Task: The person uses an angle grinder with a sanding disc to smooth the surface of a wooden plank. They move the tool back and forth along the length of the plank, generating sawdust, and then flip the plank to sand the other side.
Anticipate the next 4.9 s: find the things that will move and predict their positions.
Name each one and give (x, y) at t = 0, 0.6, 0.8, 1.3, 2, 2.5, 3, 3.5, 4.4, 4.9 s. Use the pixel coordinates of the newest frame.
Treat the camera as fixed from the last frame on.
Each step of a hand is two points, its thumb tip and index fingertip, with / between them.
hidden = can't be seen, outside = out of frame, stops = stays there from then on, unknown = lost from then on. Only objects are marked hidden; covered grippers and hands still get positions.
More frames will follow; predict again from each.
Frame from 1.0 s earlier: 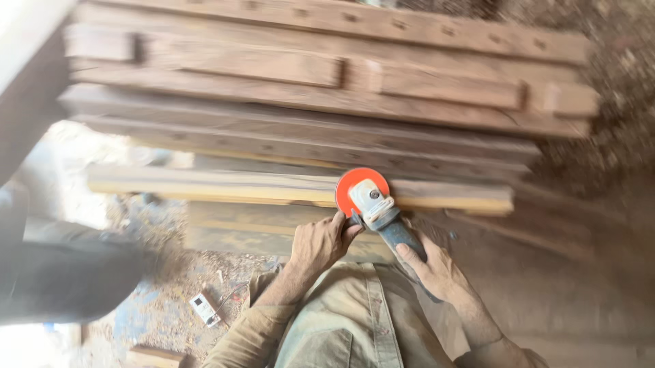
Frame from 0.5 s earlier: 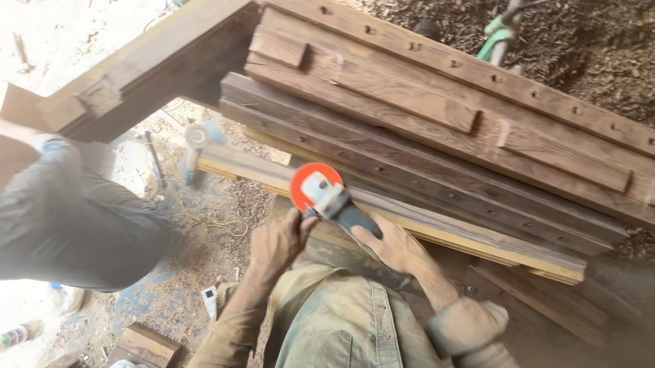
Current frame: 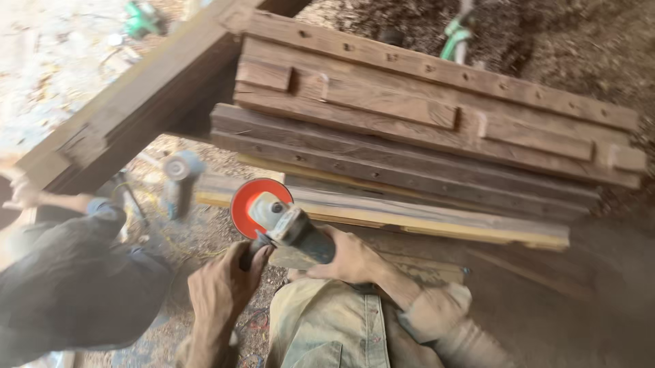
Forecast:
angle grinder with orange disc: (287, 225) (539, 272) (581, 358) outside outside outside (591, 367) outside (535, 279) (342, 226)
narrow wooden plank with yellow edge: (379, 212) (379, 212) (378, 211) (420, 244) (637, 265) (618, 234) stops
wooden plank with drilled holes: (401, 158) (401, 158) (401, 158) (401, 158) (401, 158) (392, 165) (385, 198) (388, 203) (392, 215) (392, 215)
left hand: (268, 255)/(248, 255) (309, 225)/(294, 171) (389, 238)/(407, 202) (413, 260)/(415, 234) outside (445, 190)/(451, 146) (422, 197)/(443, 183) (430, 221)/(454, 196) (407, 225)/(391, 217) (306, 252)/(292, 254)
right hand: (312, 276)/(317, 235) (498, 305)/(507, 292) outside/(535, 364) outside outside outside outside/(542, 367) outside (530, 325)/(533, 302) (361, 255)/(364, 231)

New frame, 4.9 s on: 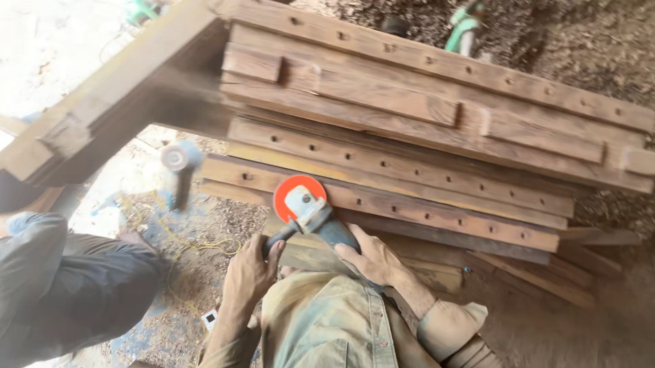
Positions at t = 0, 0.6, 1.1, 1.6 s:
angle grinder with orange disc: (319, 219) (242, 195) (245, 196) (303, 203)
left hand: (281, 244)/(267, 245) (221, 221)/(203, 231) (223, 220)/(205, 230) (278, 220)/(259, 222)
right hand: (336, 250)/(343, 224) (255, 215)/(273, 192) (259, 215)/(275, 195) (317, 228)/(333, 213)

